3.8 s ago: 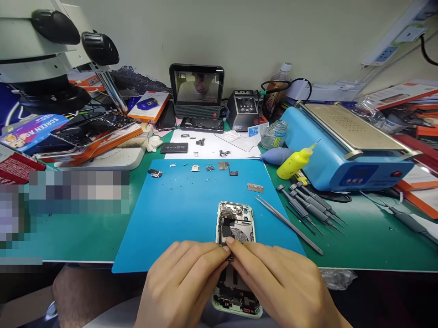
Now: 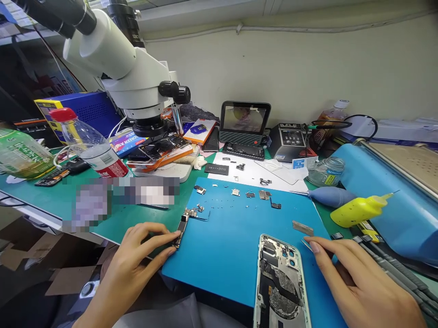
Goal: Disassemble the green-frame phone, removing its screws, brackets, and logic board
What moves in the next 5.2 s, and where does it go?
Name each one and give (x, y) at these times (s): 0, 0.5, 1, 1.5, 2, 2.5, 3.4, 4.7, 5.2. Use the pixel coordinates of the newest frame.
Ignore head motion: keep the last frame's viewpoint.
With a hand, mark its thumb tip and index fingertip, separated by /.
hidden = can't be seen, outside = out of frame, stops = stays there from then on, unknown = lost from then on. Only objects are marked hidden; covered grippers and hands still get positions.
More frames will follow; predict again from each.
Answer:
green phone frame: (281, 290) (281, 290) (274, 282) (269, 276) (264, 272) (271, 283) (278, 274) (275, 270) (279, 273)
metal tweezers: (315, 251) (336, 254) (359, 259) (357, 269) (343, 264) (353, 272) (419, 278) outside (403, 280)
black charging port flex cable assembly: hidden hidden hidden (234, 276) (231, 275) (252, 308) (265, 300) (255, 287) (273, 314)
left hand: (169, 243)/(178, 234) (152, 263)/(153, 283) unknown

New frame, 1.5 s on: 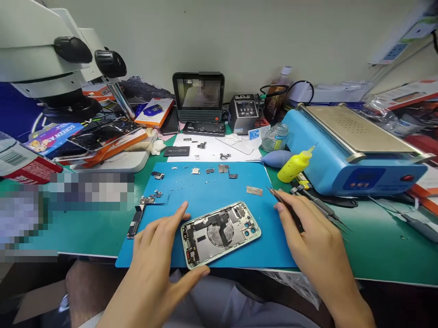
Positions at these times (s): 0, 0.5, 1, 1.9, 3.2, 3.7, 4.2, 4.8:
green phone frame: (220, 234) (217, 232) (225, 239) (228, 230) (224, 228) (233, 230) (231, 234) (226, 236)
metal tweezers: (290, 210) (281, 209) (287, 213) (323, 205) (221, 279) (313, 210) (324, 209) (273, 242)
black charging port flex cable assembly: (192, 243) (190, 243) (211, 263) (216, 255) (206, 247) (226, 262) (200, 243) (195, 245)
left hand: (190, 251)/(184, 202) (197, 250)/(192, 203) (204, 274)/(216, 229) (225, 279)/(206, 230) (185, 255)/(203, 253) (256, 269)/(222, 220) (208, 268)/(202, 224) (202, 267)/(195, 232)
right hand: (279, 204)/(270, 191) (272, 206)/(266, 195) (274, 207)/(269, 193) (308, 202)/(295, 196) (230, 264)/(209, 259) (307, 194)/(286, 191) (295, 195)/(318, 171) (248, 212)/(252, 193)

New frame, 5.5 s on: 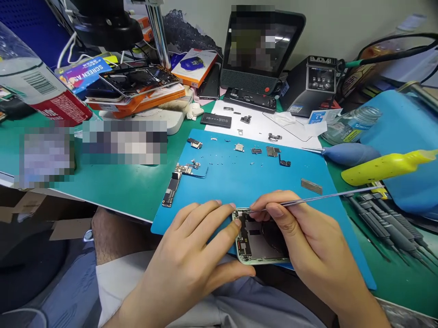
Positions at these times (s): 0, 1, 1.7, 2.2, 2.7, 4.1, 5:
green phone frame: (266, 237) (265, 239) (268, 239) (269, 239) (286, 238) (264, 228) (276, 235)
metal tweezers: (311, 200) (284, 182) (275, 171) (285, 179) (418, 235) (407, 242) (304, 230)
black charging port flex cable assembly: (244, 235) (243, 237) (244, 236) (244, 236) (247, 236) (252, 251) (260, 257)
left hand: (257, 267)/(240, 225) (257, 266)/(239, 225) (258, 265)/(240, 226) (256, 262)/(239, 225) (248, 249)/(255, 196) (235, 252)/(262, 220) (235, 250)/(273, 228)
right hand: (265, 203)/(250, 212) (251, 194)/(247, 214) (246, 187)/(248, 212) (249, 195)/(250, 217) (413, 232)/(405, 193) (391, 229)/(332, 208) (302, 221)/(289, 220)

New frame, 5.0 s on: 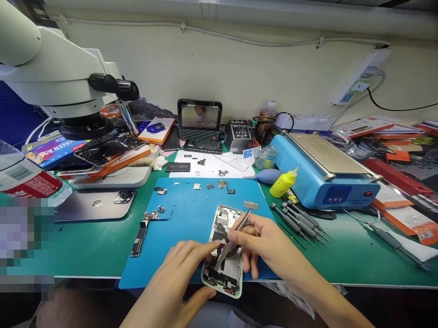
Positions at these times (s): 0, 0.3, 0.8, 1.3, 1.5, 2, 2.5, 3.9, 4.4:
metal tweezers: (233, 239) (233, 242) (238, 247) (271, 236) (260, 252) (256, 280) hidden (261, 282) (243, 276)
left hand: (200, 279)/(220, 245) (200, 277)/(220, 244) (203, 280)/(214, 273) (208, 272)/(216, 275) (207, 271)/(216, 271) (211, 269)/(216, 266) (211, 275)/(216, 270) (210, 274)/(214, 277) (208, 271)/(215, 278)
right hand: (223, 232)/(230, 235) (221, 240)/(231, 243) (222, 247)/(233, 248) (265, 215)/(260, 241) (262, 251)/(249, 245) (245, 283)/(244, 298) unknown

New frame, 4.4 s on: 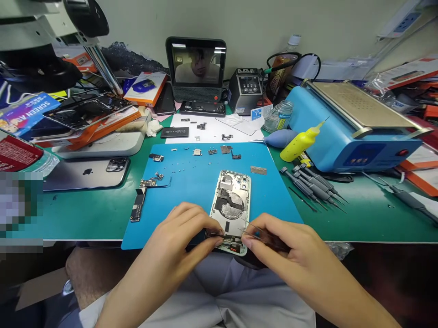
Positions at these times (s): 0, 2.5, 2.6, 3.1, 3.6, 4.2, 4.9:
metal tweezers: (252, 238) (299, 181) (301, 182) (300, 187) (301, 190) (301, 188) (301, 183)
black charging port flex cable assembly: (227, 239) (152, 214) (168, 215) (167, 216) (166, 218) (167, 215) (156, 217)
left hand: (215, 233)/(222, 240) (140, 215)/(147, 214) (155, 214)/(164, 216) (148, 220)/(159, 217) (152, 223)/(165, 213) (158, 218)/(170, 217) (267, 244)/(235, 194)
right hand: (243, 236)/(246, 250) (288, 174)/(284, 178) (288, 174)/(283, 178) (288, 174)/(283, 180) (290, 174)/(282, 182) (292, 172)/(279, 182) (300, 167)/(277, 171)

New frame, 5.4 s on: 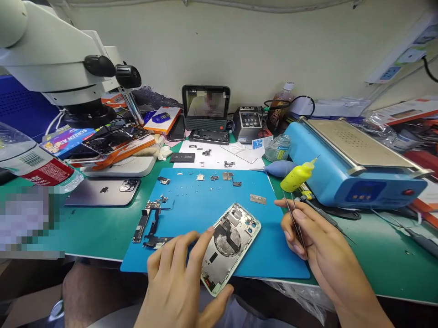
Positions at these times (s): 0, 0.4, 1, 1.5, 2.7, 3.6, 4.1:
green phone frame: (229, 248) (236, 248) (238, 255) (239, 256) (237, 254) (237, 253) (239, 257)
metal tweezers: (296, 221) (299, 224) (306, 222) (307, 227) hidden hidden (363, 233)
gray precision screwdriver: hidden hidden hidden hidden hidden (319, 216) (296, 212)
left hand: (206, 271)/(208, 228) (204, 270)/(210, 222) (203, 265)/(220, 236) (221, 273)/(223, 236) (217, 268)/(229, 241) (222, 269)/(228, 244) (215, 270)/(225, 251)
right hand: (288, 202)/(274, 203) (294, 201)/(282, 200) (304, 207)/(289, 199) (302, 206)/(287, 198) (327, 212)/(323, 211) (317, 216)/(313, 209) (283, 215)/(297, 188)

